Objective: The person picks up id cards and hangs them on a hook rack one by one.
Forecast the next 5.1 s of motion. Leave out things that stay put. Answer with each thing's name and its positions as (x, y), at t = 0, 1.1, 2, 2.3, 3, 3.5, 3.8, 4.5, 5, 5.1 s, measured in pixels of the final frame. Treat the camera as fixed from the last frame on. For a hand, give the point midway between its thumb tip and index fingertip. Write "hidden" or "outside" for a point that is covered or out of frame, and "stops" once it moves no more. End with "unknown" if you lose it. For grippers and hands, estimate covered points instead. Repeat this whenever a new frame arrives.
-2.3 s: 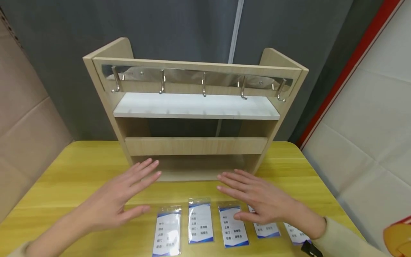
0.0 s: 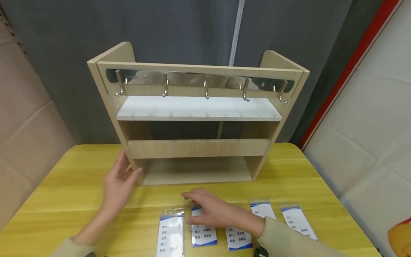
blue and white ID card in clear sleeve: (171, 235) (171, 235) (171, 234) (171, 234) (172, 233) (171, 234) (172, 229) (175, 210) (172, 181) (170, 177)
right hand: (182, 209) (177, 215) (176, 218) (177, 219) (175, 221) (175, 219) (175, 212) (178, 192) (180, 164) (178, 159)

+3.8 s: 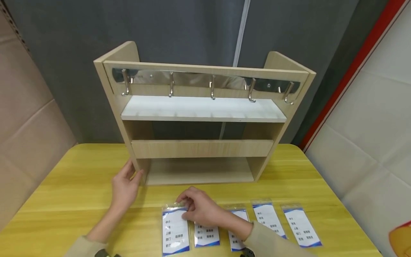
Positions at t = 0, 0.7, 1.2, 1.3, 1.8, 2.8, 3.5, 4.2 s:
blue and white ID card in clear sleeve: (175, 229) (179, 210) (176, 181) (175, 177) (168, 159) (156, 135) (148, 121) (134, 117)
right hand: (178, 213) (181, 192) (184, 164) (183, 159) (176, 144) (164, 121) (154, 106) (139, 102)

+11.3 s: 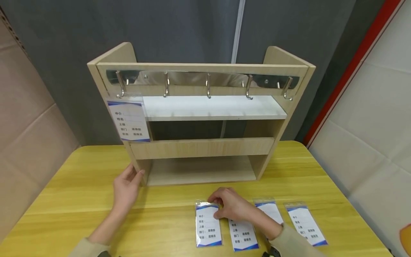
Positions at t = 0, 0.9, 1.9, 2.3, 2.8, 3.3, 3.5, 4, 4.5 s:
blue and white ID card in clear sleeve: (208, 224) (207, 220) (200, 199) (198, 182) (195, 163) (192, 154) (189, 150) (181, 138) (170, 126)
right hand: (209, 212) (208, 204) (202, 184) (202, 169) (201, 151) (197, 142) (195, 138) (185, 124) (176, 113)

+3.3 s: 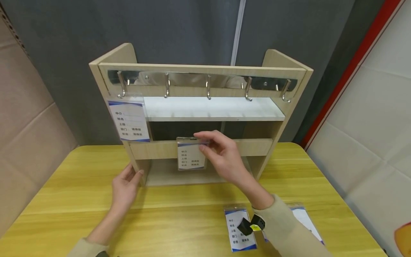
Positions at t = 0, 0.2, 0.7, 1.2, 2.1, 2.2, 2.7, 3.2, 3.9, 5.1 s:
blue and white ID card in clear sleeve: (191, 154) (189, 151) (181, 139) (170, 127) (166, 121) (166, 121) (168, 121) (168, 118) stops
right hand: (197, 142) (195, 139) (185, 125) (177, 113) (172, 100) (172, 100) (173, 99) (176, 99) (185, 110) (232, 162)

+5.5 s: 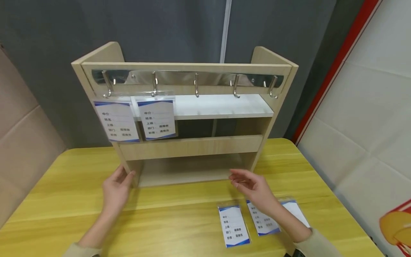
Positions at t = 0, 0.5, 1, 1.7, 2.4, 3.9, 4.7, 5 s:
blue and white ID card in clear sleeve: (234, 224) (234, 224) (234, 224) (234, 224) (233, 224) (233, 223) (232, 218) (230, 212)
right hand: (232, 179) (234, 194) (236, 201) (235, 207) (234, 208) (235, 209) (235, 202) (234, 195)

